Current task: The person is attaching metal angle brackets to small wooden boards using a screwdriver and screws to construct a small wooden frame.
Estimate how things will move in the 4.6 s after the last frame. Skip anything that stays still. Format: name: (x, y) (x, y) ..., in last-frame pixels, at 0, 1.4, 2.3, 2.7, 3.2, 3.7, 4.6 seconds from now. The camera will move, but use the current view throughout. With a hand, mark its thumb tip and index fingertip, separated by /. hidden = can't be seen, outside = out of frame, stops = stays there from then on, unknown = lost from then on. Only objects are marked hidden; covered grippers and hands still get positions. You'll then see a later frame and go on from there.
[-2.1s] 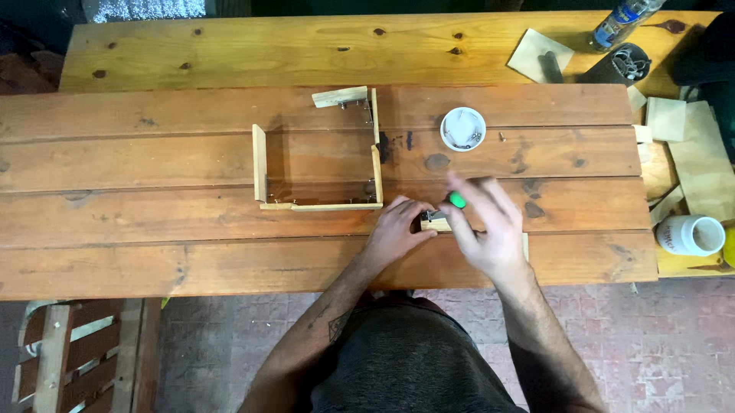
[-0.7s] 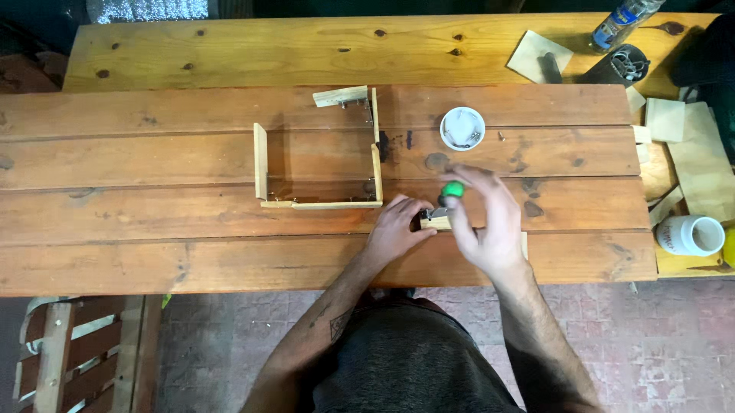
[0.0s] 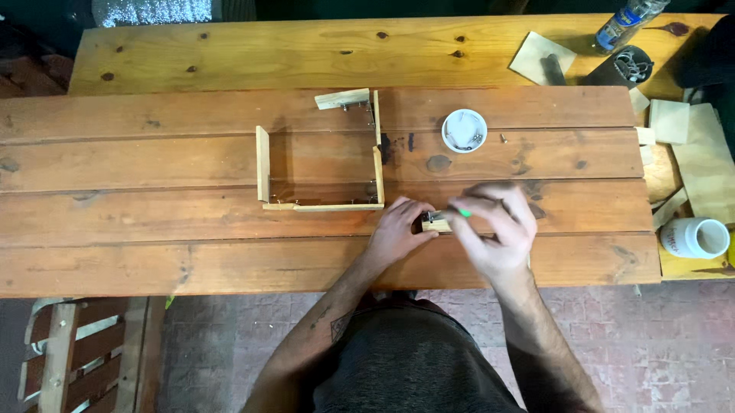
green and black screwdriver: (457, 213) (470, 208) (480, 158) (478, 157) (475, 209) (527, 204) (524, 239)
small wooden block with holes: (436, 225) (442, 225) (442, 226) (441, 226) (457, 210) (519, 197) (503, 220)
metal angle bracket: (433, 217) (435, 215) (439, 215) (439, 215) (428, 231) stops
left hand: (437, 237)/(433, 211) (437, 236)/(434, 208) (435, 238)/(433, 211) (438, 238)/(435, 212) (429, 215)/(436, 206) (434, 216)/(437, 204) (433, 226)/(433, 221)
right hand: (450, 206)/(452, 201) (452, 213)/(460, 201) (471, 163)/(475, 152) (466, 165)/(464, 152) (451, 229)/(469, 200) (507, 207)/(526, 202) (503, 241)/(521, 232)

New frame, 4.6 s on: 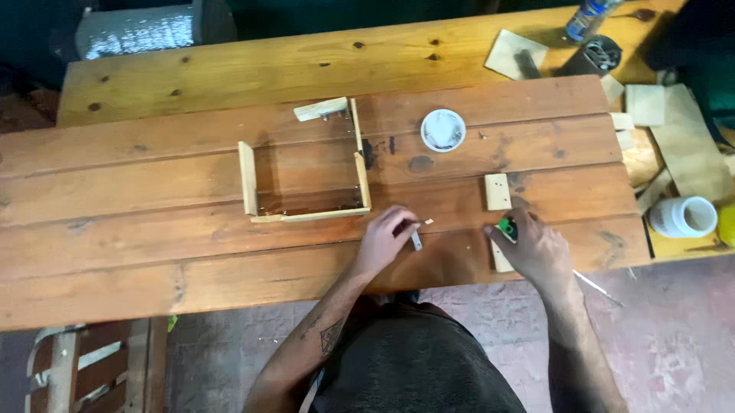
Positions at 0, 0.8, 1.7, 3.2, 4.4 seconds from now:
green and black screwdriver: (510, 231) (419, 260) (421, 252) (409, 243) (458, 252)
metal angle bracket: (416, 233) (241, 188) (230, 149) (206, 166) (206, 166)
long board with bracket and short end piece: (249, 185) (249, 185) (249, 185) (239, 195) (387, 259)
left hand: (419, 225)/(418, 220) (231, 180)/(237, 173) (216, 146)/(215, 137) (248, 209)/(249, 206) (360, 244)/(368, 257)
right hand: (489, 234)/(506, 224) (407, 257)/(419, 252) (412, 246)/(418, 243) (398, 242)/(403, 235) (433, 252)/(432, 229)

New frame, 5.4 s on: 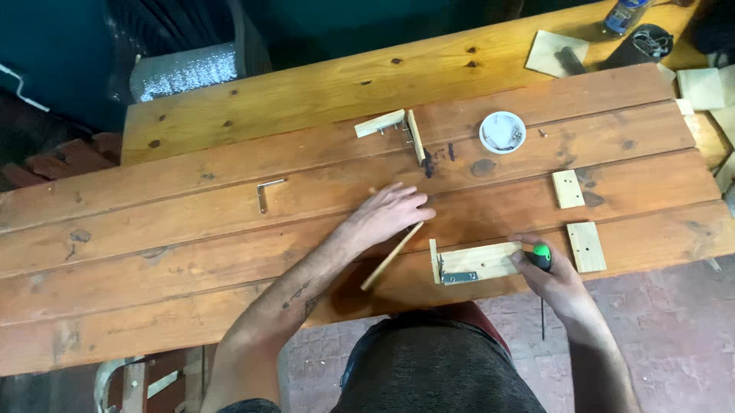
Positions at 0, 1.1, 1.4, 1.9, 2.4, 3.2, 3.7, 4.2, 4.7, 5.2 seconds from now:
green and black screwdriver: (541, 260) (532, 256) (529, 255) (518, 244) (496, 225) (523, 217) (474, 222) (468, 221) (466, 222) (440, 218)
long board with bracket and short end piece: (474, 264) (465, 261) (463, 257) (455, 246) (442, 229) (446, 225) (440, 216) (440, 215) (441, 215) (432, 216)
L-shaped pair of bracketed wooden boards: (402, 241) (337, 160) (336, 147) stops
left hand: (418, 218)/(426, 216) (315, 168)/(311, 168) (315, 157)/(311, 155) (328, 157)/(327, 146) (413, 249)/(405, 207) (423, 247)/(417, 211) (421, 238)/(414, 202) (423, 237)/(415, 197) stops
right hand: (513, 259)/(512, 237) (505, 257)/(500, 236) (501, 255)/(499, 236) (491, 239)/(491, 220) (473, 226)/(475, 211) (544, 197)/(529, 189) (476, 221)/(481, 196) (456, 223)/(467, 203) (455, 222)/(465, 204) (438, 223)/(436, 206)

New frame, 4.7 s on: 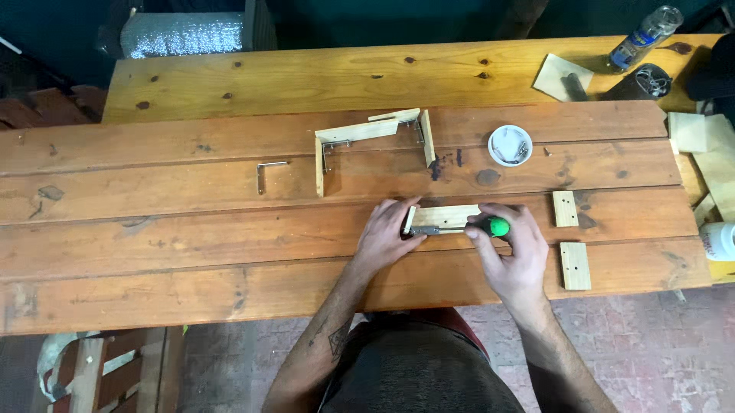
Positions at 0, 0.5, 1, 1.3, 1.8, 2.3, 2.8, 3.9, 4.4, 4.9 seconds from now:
green and black screwdriver: (480, 227) (455, 220) (462, 215) (478, 217) (471, 220) (475, 217) (477, 220) (477, 227) stops
right hand: (470, 226)/(481, 210) (451, 226)/(454, 208) (465, 220)/(458, 200) (463, 222)/(458, 210) (469, 221)/(468, 198) (474, 218)/(469, 200) (478, 225)/(480, 199) (491, 226)/(469, 211) (493, 224)/(468, 211) (486, 228)/(469, 214)

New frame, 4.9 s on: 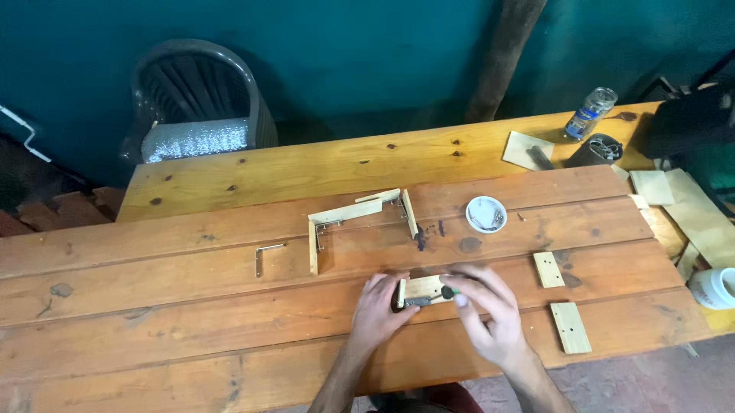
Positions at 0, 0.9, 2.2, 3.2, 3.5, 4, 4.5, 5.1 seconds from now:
green and black screwdriver: (448, 293) (452, 290) (445, 289) (439, 296) (434, 297) (496, 224) (510, 203) (437, 273)
right hand: (461, 294)/(444, 282) (464, 293)/(454, 275) (449, 291)/(444, 270) (431, 295)/(434, 294) (429, 299)/(431, 293) (488, 223)/(493, 221) (498, 207)/(500, 191) (434, 273)/(435, 249)

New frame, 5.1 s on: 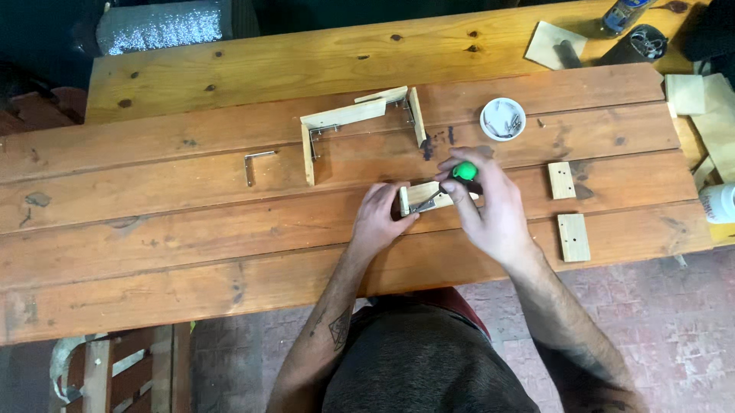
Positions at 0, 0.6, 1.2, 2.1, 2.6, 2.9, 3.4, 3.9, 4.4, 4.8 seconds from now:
green and black screwdriver: (452, 181) (454, 181) (437, 181) (434, 187) (439, 187) (428, 194) (432, 198) (441, 209) (434, 208) (437, 203)
right hand: (450, 181)/(453, 153) (450, 177)/(456, 154) (431, 186)/(426, 154) (438, 187)/(424, 165) (441, 189)/(424, 158) (426, 201)/(417, 167) (433, 202)/(410, 169) (425, 206)/(428, 207) (420, 215)/(419, 207) (419, 205)/(422, 202)

